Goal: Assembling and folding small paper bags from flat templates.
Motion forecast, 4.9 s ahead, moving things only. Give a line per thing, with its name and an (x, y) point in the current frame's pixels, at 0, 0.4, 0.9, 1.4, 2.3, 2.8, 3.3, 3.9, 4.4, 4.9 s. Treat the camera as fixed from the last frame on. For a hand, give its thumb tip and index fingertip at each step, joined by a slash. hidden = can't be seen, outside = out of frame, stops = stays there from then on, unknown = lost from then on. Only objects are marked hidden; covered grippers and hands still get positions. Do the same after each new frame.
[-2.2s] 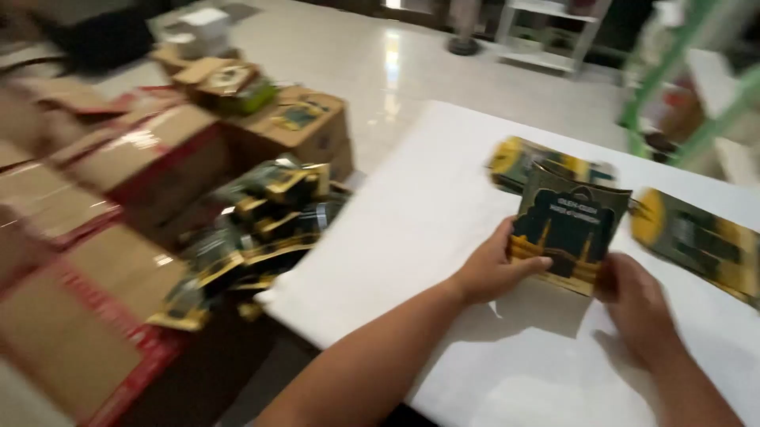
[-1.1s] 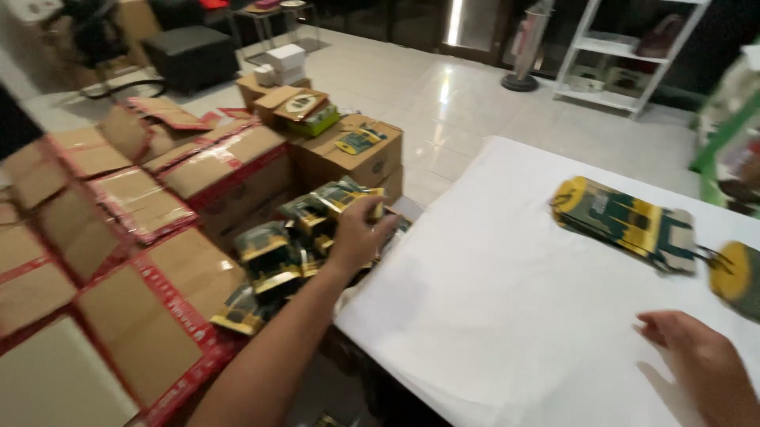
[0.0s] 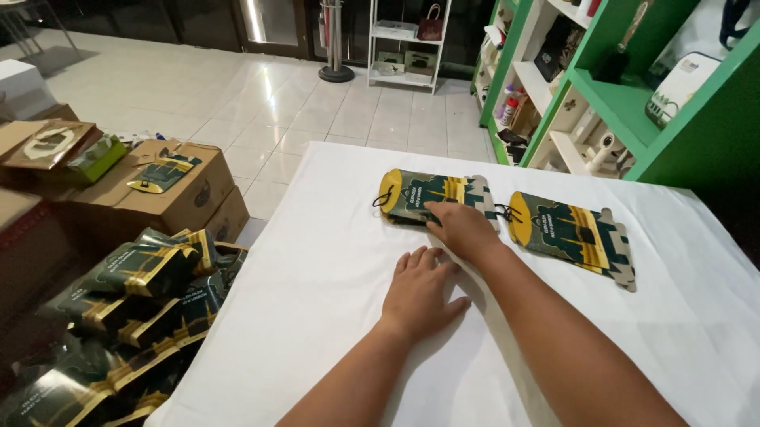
green and yellow paper bag template with cord: (433, 195) (481, 176) (459, 273) (486, 251) (484, 266) (484, 270) (487, 266) (496, 272) (496, 285) (489, 289)
left hand: (469, 300)/(460, 269) (445, 260)/(433, 228) (448, 248)/(449, 261) (436, 257)/(441, 225) (477, 281)/(462, 237) (509, 323)/(461, 219) (503, 310)/(462, 229) (488, 297)/(452, 228) (476, 291)/(481, 272) (458, 279)/(469, 272)
right hand: (429, 222)/(431, 208) (520, 194)/(512, 187) (515, 272)/(518, 228) (513, 260)/(503, 260) (506, 282)/(511, 241) (495, 294)/(507, 235) (505, 291)/(528, 266) (509, 284)/(531, 269) (515, 289)/(502, 275) (524, 284)/(526, 276)

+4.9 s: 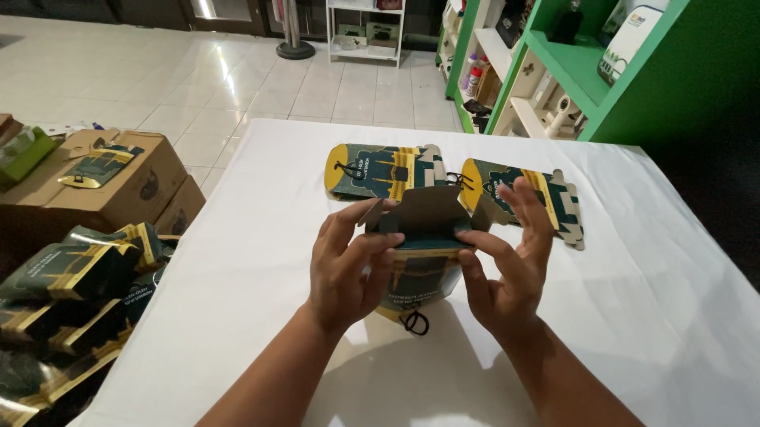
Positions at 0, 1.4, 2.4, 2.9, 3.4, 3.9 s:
green and yellow paper bag template with cord: (422, 259) (436, 251) (437, 246) (436, 242) stops
left hand: (388, 250)/(400, 242) (428, 275)/(422, 239) (418, 274)/(423, 267) (421, 271)/(425, 262) (408, 246)/(395, 192) (430, 290)/(415, 238)
right hand: (458, 250)/(461, 242) (444, 285)/(462, 255) (440, 277)/(437, 268) (432, 296)/(459, 256) (466, 258)/(467, 228) (442, 268)/(446, 239)

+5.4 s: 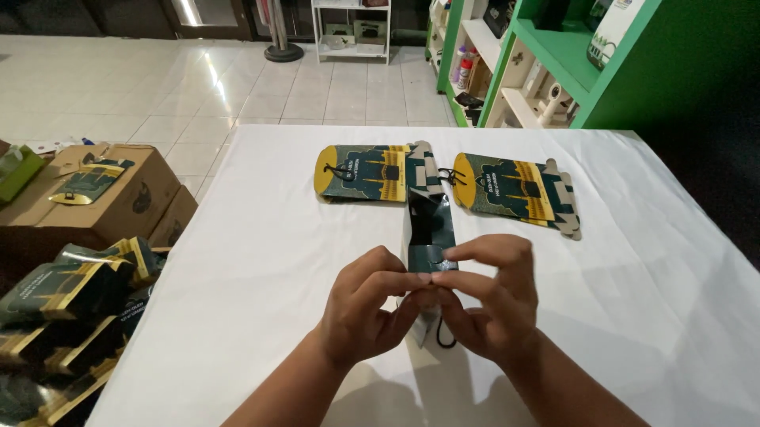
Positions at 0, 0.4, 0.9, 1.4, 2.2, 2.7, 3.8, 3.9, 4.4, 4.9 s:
green and yellow paper bag template with cord: (427, 259) (429, 259) (425, 234) (423, 249) (429, 254) (430, 256) (419, 243) (419, 244) (415, 249) (411, 249)
left hand: (426, 292)/(422, 279) (430, 300)/(418, 273) (402, 260)/(383, 228) (401, 268)/(398, 234) (417, 283)/(393, 264) (415, 282)/(398, 263) (411, 265)/(428, 235) (415, 268)/(435, 239) (420, 277)/(423, 259) (426, 277)/(421, 259)
right hand: (436, 291)/(438, 277) (442, 290)/(442, 279) (508, 232)/(499, 210) (443, 249)/(440, 239) (428, 261)/(438, 266) (429, 272)/(441, 273) (439, 254)/(443, 240) (439, 261)/(443, 245) (434, 271)/(442, 263) (433, 262)/(440, 258)

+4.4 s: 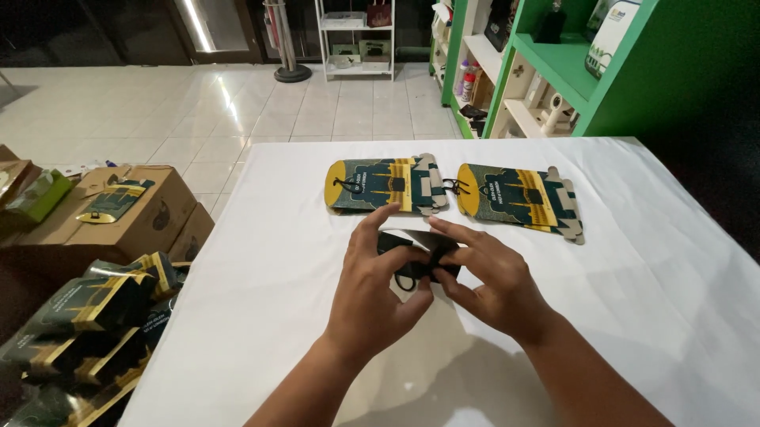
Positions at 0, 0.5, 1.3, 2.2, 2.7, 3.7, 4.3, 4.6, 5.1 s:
green and yellow paper bag template with cord: (418, 254) (415, 254) (405, 248) (415, 242) (426, 265) stops
left hand: (424, 280)/(426, 263) (430, 280)/(424, 263) (415, 259)/(414, 255) (385, 239)/(364, 206) (447, 323)/(434, 247) (437, 315)/(419, 268) stops
right hand: (436, 275)/(444, 267) (436, 267)/(442, 262) (430, 274)/(426, 249) (436, 272)/(454, 221) (456, 265)/(448, 209) (450, 280)/(439, 226) (449, 255)/(454, 230) (451, 254)/(454, 228) (442, 263)/(450, 230)

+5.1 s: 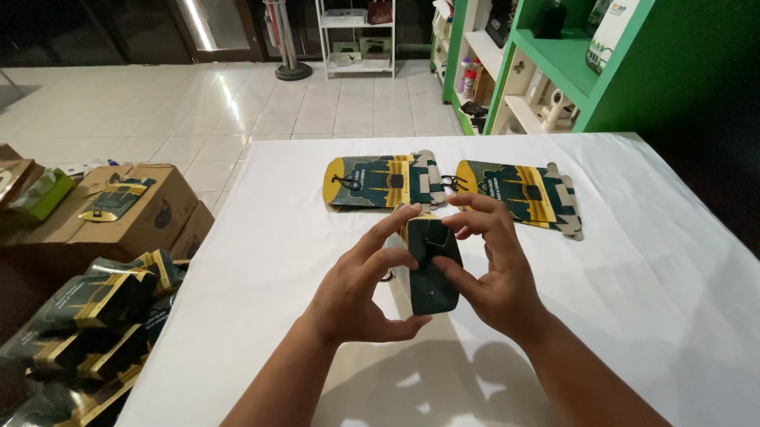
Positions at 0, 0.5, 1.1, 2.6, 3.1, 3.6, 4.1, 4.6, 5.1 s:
green and yellow paper bag template with cord: (425, 264) (432, 263) (414, 248) (430, 211) (450, 222) (423, 252) stops
left hand: (432, 314)/(414, 266) (440, 322)/(425, 271) (434, 280)/(380, 198) (406, 246)/(363, 195) (418, 254)/(375, 213) (439, 303)/(402, 205) (430, 301)/(397, 218) (426, 298)/(397, 217) (419, 274)/(399, 238)
right hand: (440, 259)/(447, 226) (446, 255)/(456, 220) (423, 276)/(445, 215) (462, 255)/(527, 182) (483, 218)/(521, 183) (441, 270)/(430, 254) (453, 242)/(460, 246) (447, 206)/(446, 195) (444, 256)/(439, 227)

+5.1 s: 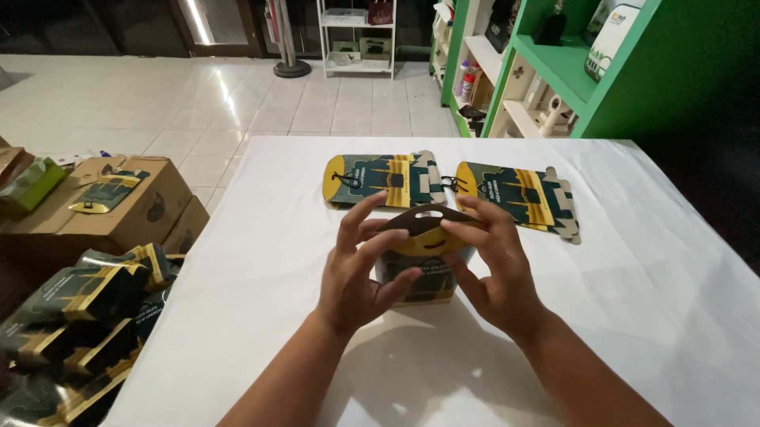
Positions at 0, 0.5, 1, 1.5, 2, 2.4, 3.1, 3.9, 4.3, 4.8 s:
green and yellow paper bag template with cord: (423, 254) (421, 260) (419, 259) (413, 246) (412, 265) (418, 259) (430, 262) (424, 258) (431, 257) (424, 259)
left hand: (423, 272)/(404, 235) (416, 258)/(409, 240) (405, 255)/(391, 234) (409, 259)/(392, 227) (404, 266)/(412, 240) (402, 251)/(398, 237) (422, 259)/(408, 256) (386, 234)/(405, 245) (425, 283)/(426, 252) (431, 279)/(427, 255)
right hand: (447, 255)/(443, 225) (448, 257)/(438, 236) (462, 252)/(467, 226) (448, 277)/(465, 236) (435, 283)/(443, 239) (444, 264)/(467, 223) (441, 257)/(445, 251) (450, 246)/(435, 247) (456, 246)/(458, 221) (441, 265)/(444, 258)

